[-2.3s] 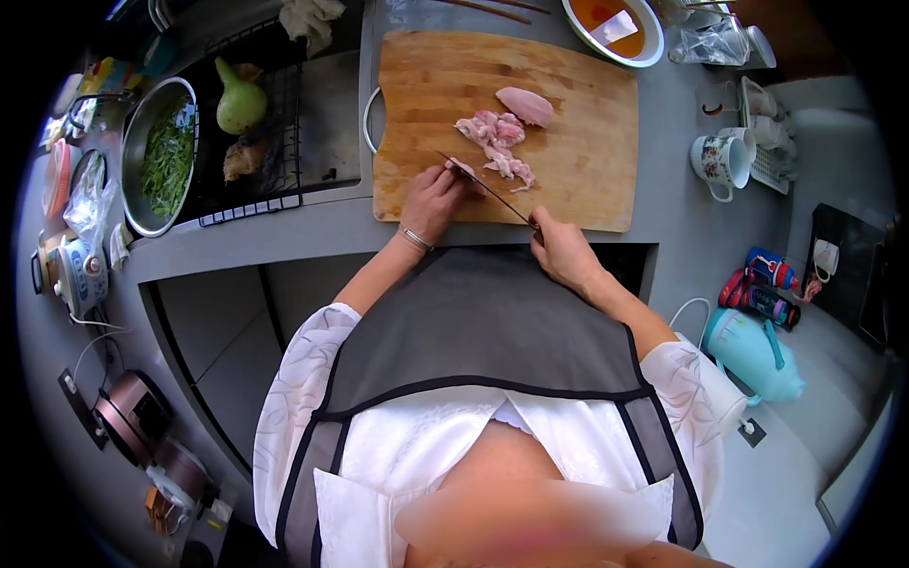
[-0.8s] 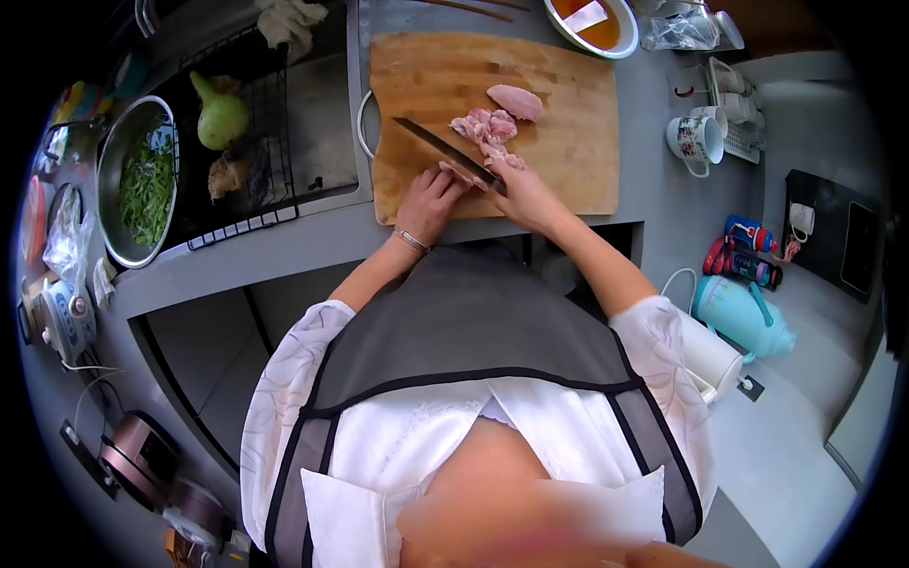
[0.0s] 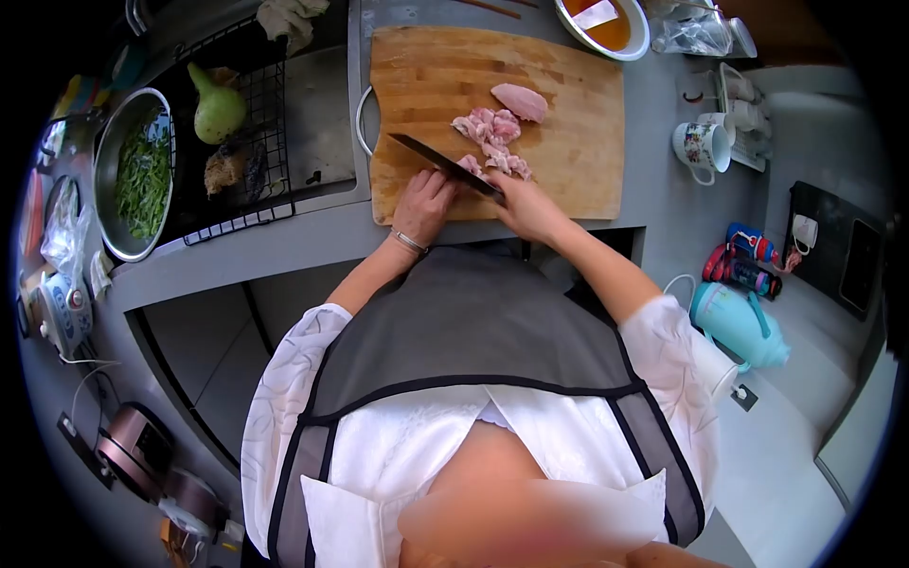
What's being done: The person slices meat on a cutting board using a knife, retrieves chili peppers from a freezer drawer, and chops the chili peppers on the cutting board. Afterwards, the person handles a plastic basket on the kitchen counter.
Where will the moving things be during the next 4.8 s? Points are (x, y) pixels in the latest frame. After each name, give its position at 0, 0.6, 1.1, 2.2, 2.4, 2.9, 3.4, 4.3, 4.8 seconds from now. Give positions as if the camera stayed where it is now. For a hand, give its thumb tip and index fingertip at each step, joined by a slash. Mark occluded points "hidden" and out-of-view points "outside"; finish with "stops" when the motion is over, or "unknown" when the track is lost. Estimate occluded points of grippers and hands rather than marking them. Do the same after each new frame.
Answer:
cleaver knife: (452, 168) (432, 157) (430, 161) (567, 104) (599, 126) (534, 218) (519, 138) (489, 148) (462, 159)
large chunk of raw meat: (520, 101) (520, 101) (520, 101) (520, 101) (532, 103) (460, 56) (466, 168) stops
pile of sliced meat: (490, 136) (490, 136) (490, 136) (490, 136) (490, 136) (490, 136) (492, 111) (506, 125) (506, 125)
left hand: (455, 192)/(459, 180) (454, 197)/(460, 185) (452, 195)/(455, 185) (504, 131)/(511, 117) (530, 95)/(534, 81) (472, 68)/(453, 62) (475, 189)/(468, 178) (478, 188)/(482, 173) (477, 189)/(482, 173)
right hand: (496, 204)/(491, 187) (476, 195)/(470, 178) (476, 199)/(469, 179) (574, 161)/(573, 146) (610, 185)/(612, 172) (572, 221)/(565, 213) (561, 182)/(560, 168) (543, 182)/(536, 166) (524, 184)/(518, 169)

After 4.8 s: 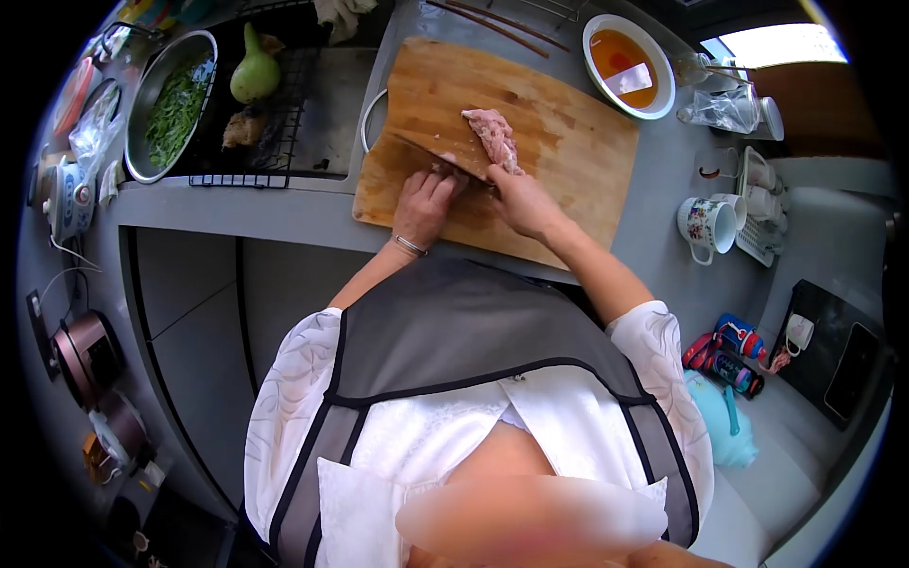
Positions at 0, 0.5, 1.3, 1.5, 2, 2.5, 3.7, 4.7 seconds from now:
cleaver knife: (445, 159) (426, 160) (498, 202) (428, 163) (428, 163) (456, 172) (431, 159) (438, 167)
right hand: (498, 200)/(495, 183) (484, 194)/(478, 174) (540, 238)/(538, 222) (484, 201)/(480, 183) (481, 205)/(478, 189) (508, 215)/(505, 201) (483, 194)/(478, 174) (483, 205)/(482, 187)

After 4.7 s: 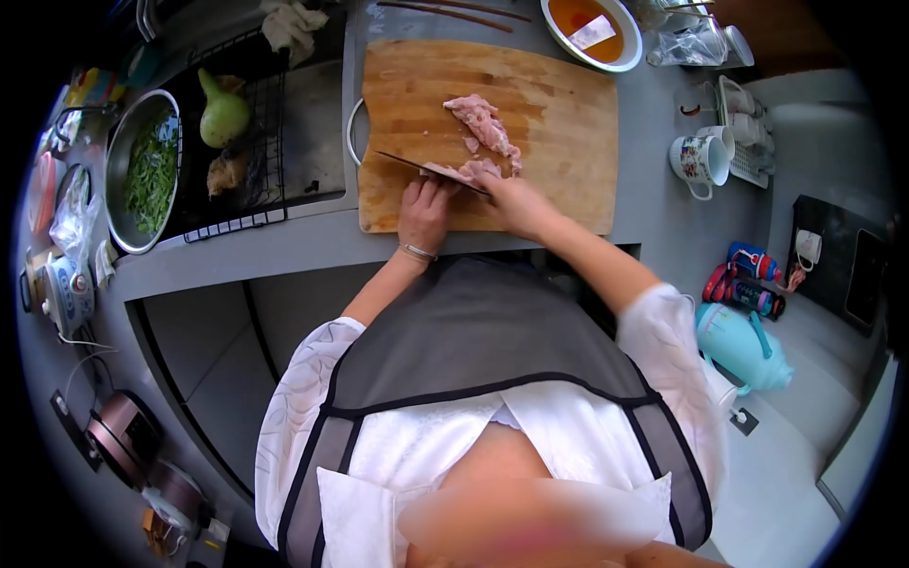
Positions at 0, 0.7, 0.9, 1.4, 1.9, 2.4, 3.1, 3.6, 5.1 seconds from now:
cleaver knife: (436, 173) (401, 167) (461, 186) (436, 159) (392, 165) (407, 178) (411, 181) (412, 183) (540, 125)
large chunk of raw meat: (442, 179) (431, 181) (438, 188) (437, 183) (426, 189) (435, 192) (436, 194) (435, 201) hidden
pile of sliced meat: (483, 125) (483, 125) (483, 125) (483, 125) (483, 125) (483, 125) (483, 125) (483, 125) (491, 151)
left hand: (445, 195)/(456, 179) (442, 196)/(443, 187) (443, 198)/(446, 187) (444, 193)/(445, 182) (434, 205)/(435, 193) (435, 206)/(440, 196) (432, 206)/(435, 200) (429, 209)/(429, 203) (488, 172)/(488, 168)
right hand: (490, 200)/(484, 182) (457, 192)/(453, 177) (511, 212)/(503, 197) (485, 187)/(478, 172) (447, 191)/(443, 177) (460, 199)/(456, 183) (465, 208)/(462, 192) (462, 206)/(457, 189) (567, 180)/(569, 164)

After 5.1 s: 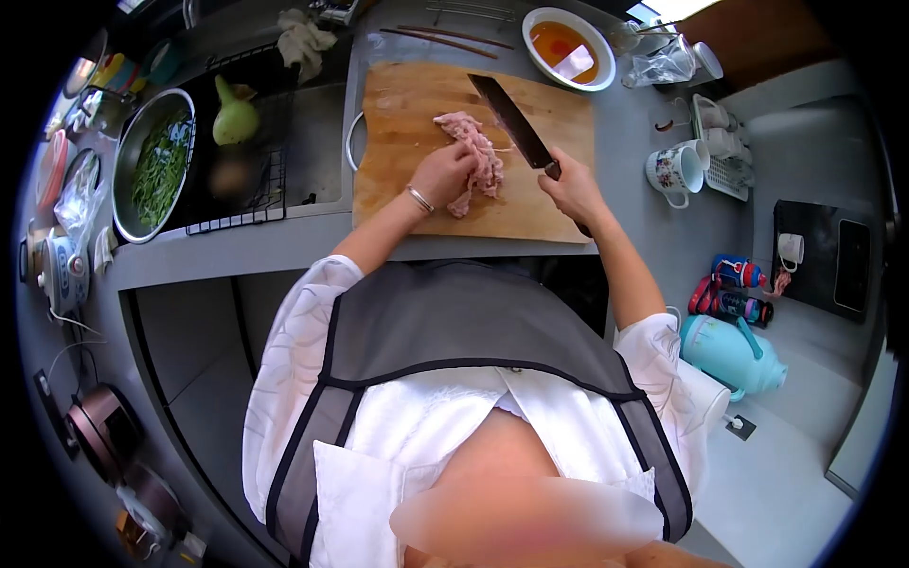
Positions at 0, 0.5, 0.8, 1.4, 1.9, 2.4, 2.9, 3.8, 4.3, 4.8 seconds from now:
cleaver knife: (517, 128) (509, 185) (507, 131) (487, 118) (517, 65) (501, 107) (509, 159) (473, 229) (423, 264) hidden
pile of sliced meat: (476, 160) (475, 153) (470, 132) (464, 137) (464, 137) (464, 137) (464, 137) (464, 137) (464, 137) hidden
left hand: (471, 174)/(471, 170) (422, 96)/(426, 93) (418, 92)/(420, 93) (383, 93)/(386, 91) (379, 96)/(381, 94) (371, 125)/(372, 122) (362, 181)/(361, 171) (238, 361)/(237, 360) (228, 415)/(212, 409) (279, 439)/(281, 438)
right hand: (543, 177)/(544, 163) (545, 201)/(534, 194) (543, 157)/(530, 149) (521, 148)/(503, 142) (526, 122)/(524, 122) (540, 136)/(542, 128) (540, 192)/(546, 188) (473, 222)/(485, 197) (258, 307)/(270, 303) (245, 377)/(240, 376)

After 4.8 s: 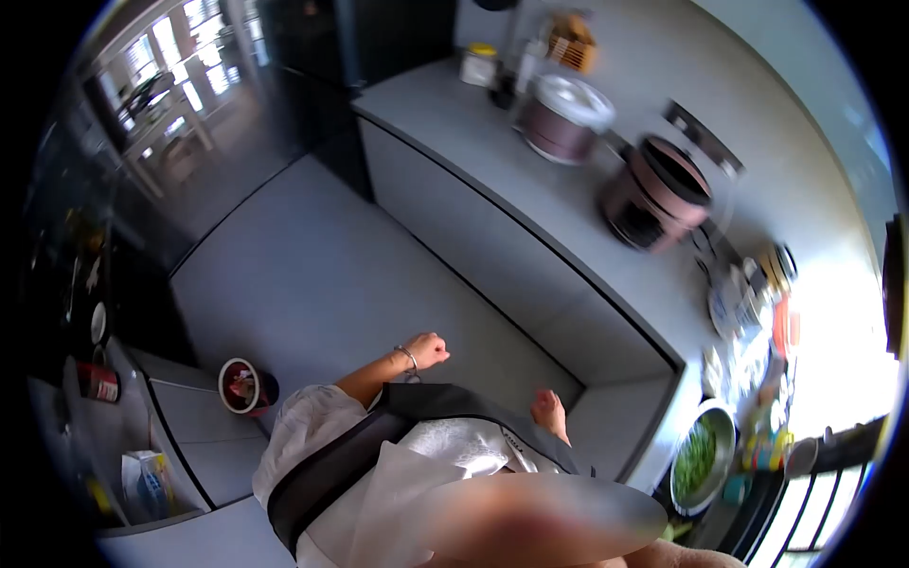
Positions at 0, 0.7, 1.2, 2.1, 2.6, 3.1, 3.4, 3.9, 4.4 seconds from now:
freezer door: (345, 159) (345, 159) (345, 159) (382, 122) (377, 142) (420, 515) stops
translucent freezer drawer: hidden hidden hidden hidden hidden hidden (292, 53) (285, 106) (315, 104)
left hand: (447, 357)/(442, 352) (317, 317)/(318, 319) (234, 335)/(236, 339) (251, 130)/(253, 132) (315, 101)/(317, 102) (335, 38)/(336, 42) (259, 49)/(261, 53) (262, 103)/(265, 103) (298, 104)/(304, 101)
right hand: (535, 400)/(539, 392) (432, 274)/(433, 274) (309, 156)/(312, 156) (321, 74)/(327, 73) (315, 115)/(327, 124) (322, 67)/(324, 72) (287, 55)/(295, 60) (280, 107)/(281, 107) (300, 109)/(301, 110)

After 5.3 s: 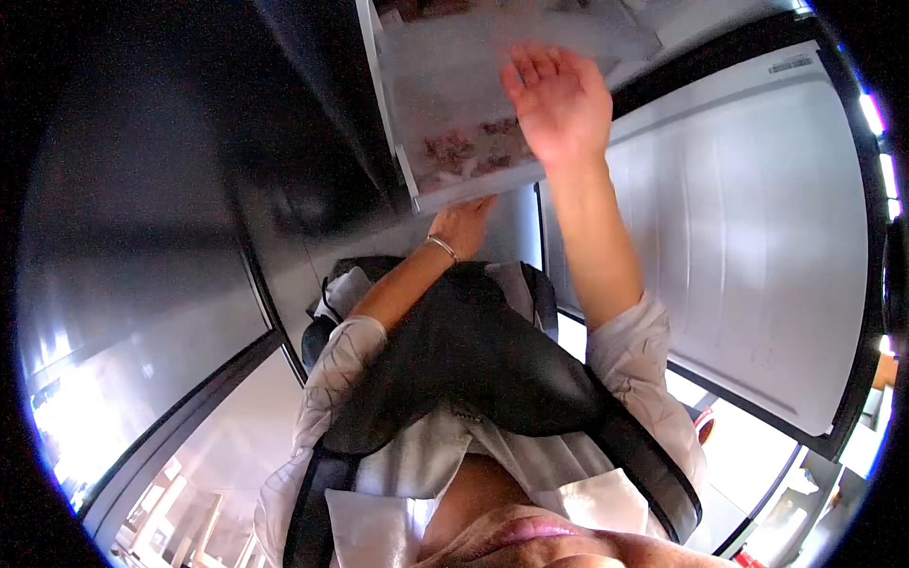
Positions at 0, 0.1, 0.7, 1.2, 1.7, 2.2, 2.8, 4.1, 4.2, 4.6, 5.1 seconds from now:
translucent freezer drawer: (476, 163) (462, 185) hidden hidden hidden hidden hidden hidden hidden hidden hidden
translucent freezer drawer: (497, 57) (499, 84) (502, 131) stops
clear plastic bag of food: hidden (505, 17) (505, 17) (468, 78) (572, 0) (515, 39) outside hidden hidden hidden hidden
left hand: (479, 226)/(491, 195) (480, 231)/(489, 198) (444, 176)/(441, 159) (449, 239)/(458, 223) (583, 235)/(590, 215) (499, 86)/(506, 83) (534, 45)/(541, 42) unknown
right hand: (569, 57)/(552, 50) (582, 95)/(567, 87) (517, 143)/(507, 134) (503, 108)/(486, 95) (585, 59)/(532, 42) (541, 21)/(530, 14) outside unknown

